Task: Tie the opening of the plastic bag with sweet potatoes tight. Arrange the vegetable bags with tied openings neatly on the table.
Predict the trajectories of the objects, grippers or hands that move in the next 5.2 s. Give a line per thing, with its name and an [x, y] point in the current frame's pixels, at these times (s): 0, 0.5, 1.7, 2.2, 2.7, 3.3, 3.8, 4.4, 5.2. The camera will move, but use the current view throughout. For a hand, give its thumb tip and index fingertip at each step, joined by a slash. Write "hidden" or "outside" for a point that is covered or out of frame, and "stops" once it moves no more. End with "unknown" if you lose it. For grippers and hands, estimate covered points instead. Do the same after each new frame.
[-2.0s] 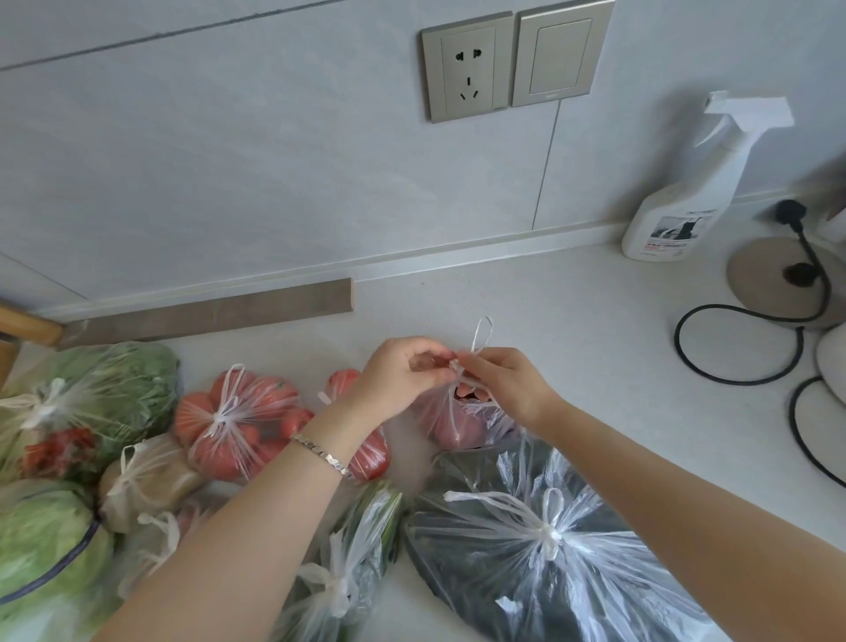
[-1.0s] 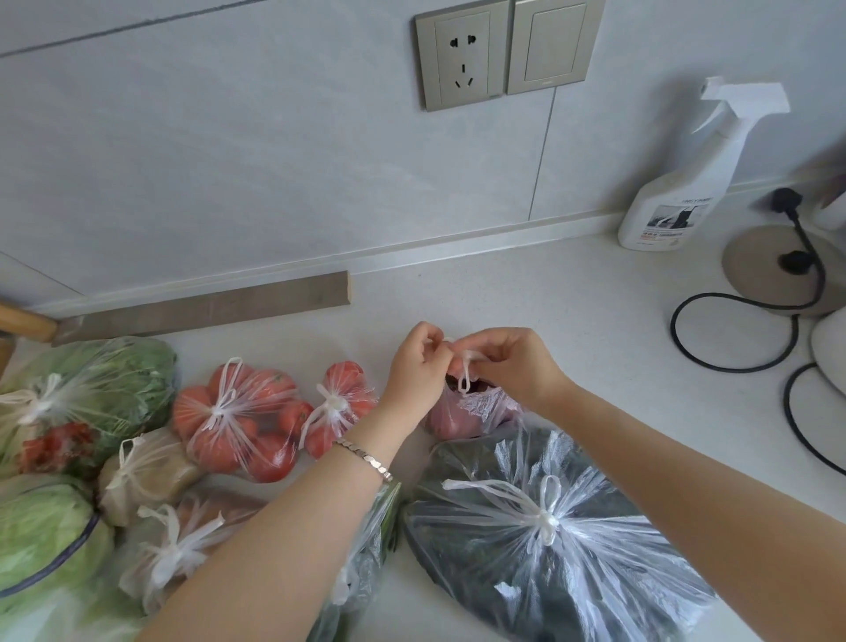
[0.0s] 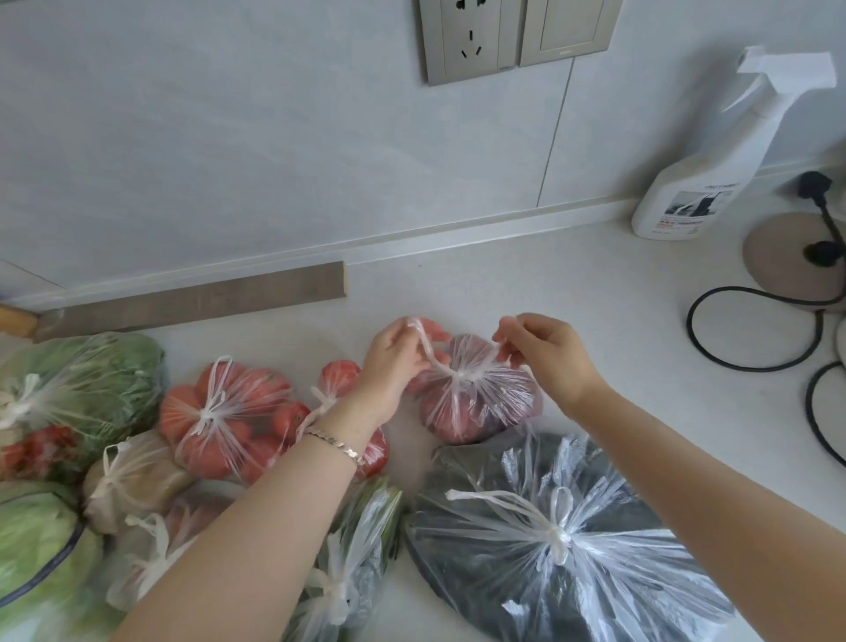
bag of purple sweet potatoes: [473, 388] [465, 396] [465, 397] [464, 398] [462, 397] [464, 395] [465, 396] [458, 391] [468, 367]
left hand: [414, 325]/[433, 343] [445, 328]/[437, 366] [462, 355]/[467, 362] [458, 358]/[461, 356] [457, 363]/[460, 364] [453, 362]/[456, 364] [447, 361]/[456, 360] [428, 363]/[445, 377] [197, 487]/[205, 512]
right hand: [503, 321]/[494, 346] [471, 359]/[461, 366] [465, 348]/[459, 366] [454, 362]/[470, 338] [454, 373]/[443, 362] [459, 370]/[451, 363] [458, 380]/[444, 371] [467, 405]/[469, 401] [234, 502]/[244, 485]

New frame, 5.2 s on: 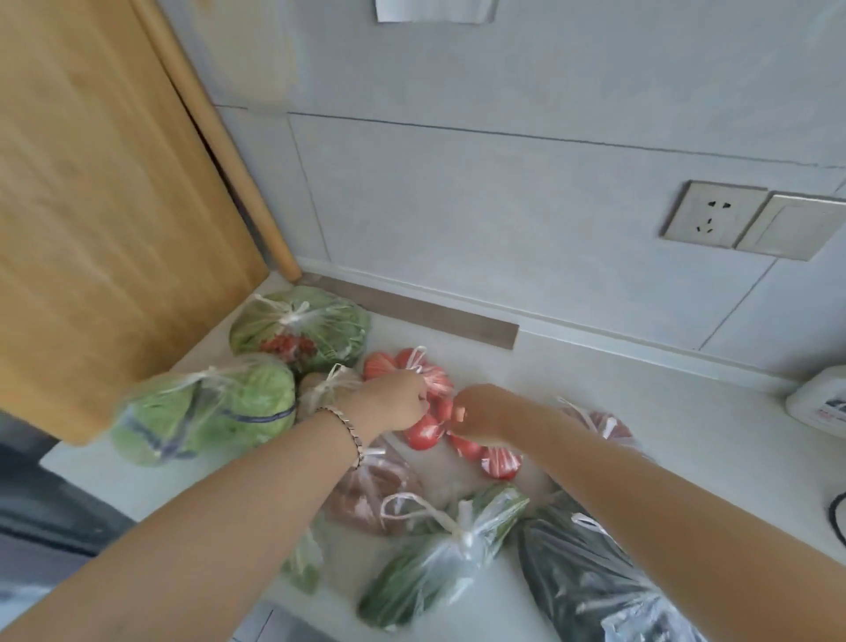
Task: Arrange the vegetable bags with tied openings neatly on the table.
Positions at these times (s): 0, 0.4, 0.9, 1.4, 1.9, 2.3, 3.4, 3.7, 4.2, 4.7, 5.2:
bag of greens and red chilies: [299, 330] [299, 330] [300, 327] [310, 340] [247, 307] [241, 309] stops
small bag of potatoes: [326, 390] [326, 390] [309, 389] [314, 394] [322, 344] [303, 316] stops
bag of two cabbages: [205, 409] [205, 409] [205, 409] [205, 409] [205, 409] [205, 409] [198, 408] [162, 395] [109, 410] [106, 401] [123, 386]
bag of light green peppers: [304, 556] [304, 556] [304, 556] [304, 556] [304, 556] [304, 556] [304, 556] [291, 510] [202, 423] [178, 423] [163, 417]
left hand: [423, 398]/[416, 418] [248, 362]/[227, 376] [263, 323]/[277, 309] [283, 324]/[284, 321] [240, 272]/[216, 278] [237, 280]/[222, 286] [204, 367]/[193, 365] [152, 355]/[142, 358] [109, 357]/[99, 361] [105, 348]/[100, 353] [209, 357]/[217, 340]
right hand: [452, 415]/[449, 413] [323, 375]/[333, 374] [310, 385]/[321, 364] [317, 394]/[323, 380] [320, 324]/[323, 330] [314, 301]/[314, 307] [267, 463]/[280, 465] [252, 418]/[236, 436] [209, 372]/[195, 375] [186, 396]/[180, 403] [250, 409]/[276, 400]

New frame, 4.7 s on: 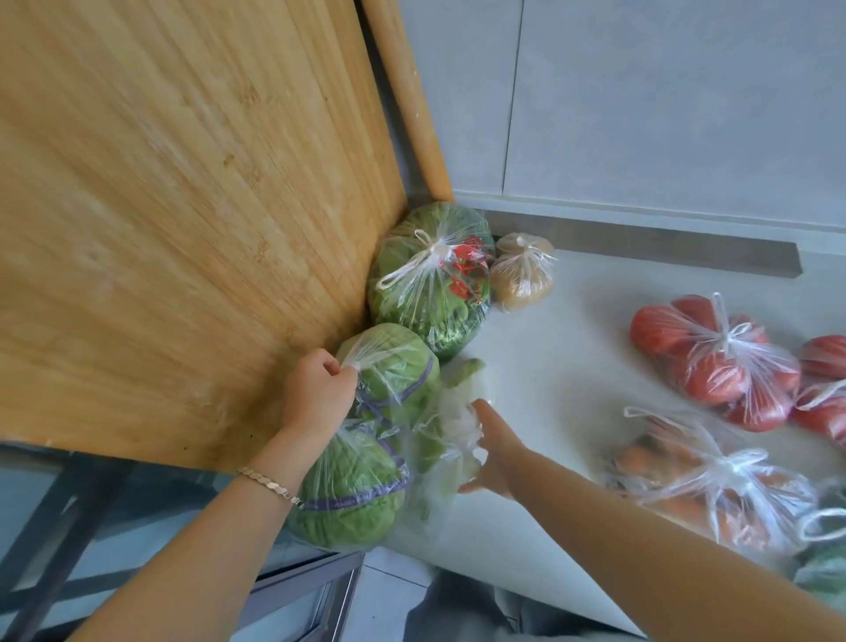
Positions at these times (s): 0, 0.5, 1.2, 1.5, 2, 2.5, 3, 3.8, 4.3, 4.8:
bag of two cabbages: [364, 437] [363, 413] stops
larger bag of tomatoes: [715, 360] [715, 360] [716, 359] [713, 359] [543, 383] [536, 356] [532, 357] [531, 354] [558, 356] [558, 356]
bag of carrots: [710, 483] [710, 483] [762, 471] [778, 477] [695, 486] [588, 531] [491, 500] [486, 513] [509, 444] [509, 444]
narrow bag of green cucumbers: [826, 549] [826, 549] [826, 549] [826, 549] [826, 549] [826, 549] [826, 549] [826, 549] [826, 549] outside
left hand: [348, 370]/[345, 379] [520, 367]/[504, 339] [722, 393]/[749, 357] [707, 370]/[709, 355] [546, 351]/[550, 351] [543, 331]/[543, 339] [551, 352]/[546, 350] [543, 357]/[540, 352] outside/[841, 468] outside
right hand: [460, 413]/[452, 422] [580, 426]/[588, 404] [750, 467]/[760, 469] [752, 462]/[780, 468] [673, 463]/[671, 455] [567, 491]/[572, 507] [489, 470]/[496, 487] [523, 477]/[516, 426] outside outside/[842, 393]

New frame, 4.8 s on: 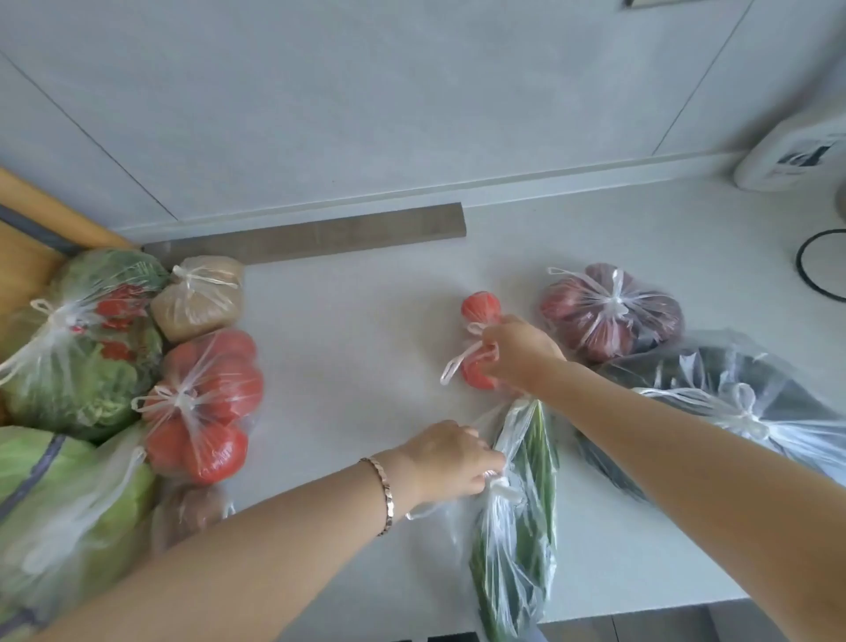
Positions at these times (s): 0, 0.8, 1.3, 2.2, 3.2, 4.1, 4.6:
bag of purple sweet potatoes: [612, 312] [612, 312] [612, 312] [447, 293] [401, 273] stops
smaller bag of tomatoes: [486, 342] [342, 273] [310, 263] [330, 264] [320, 271] stops
narrow bag of green cucumbers: [512, 516] [258, 278] [267, 291] [270, 285] stops
large bag of dark vegetables: [720, 417] [720, 417] [720, 417] [720, 417] [714, 440] [468, 512] [368, 466]
left hand: [481, 466]/[487, 464] [200, 238]/[212, 255] [274, 256]/[276, 234] [330, 292]/[330, 255] [428, 362]/[435, 361] [251, 412]/[266, 401] [197, 414]/[221, 405]
right hand: [481, 364]/[475, 343] [345, 262]/[334, 260] [316, 256]/[307, 250] [448, 265]/[457, 264] [686, 448]/[695, 399] [439, 437]/[436, 455] [330, 408]/[338, 397]

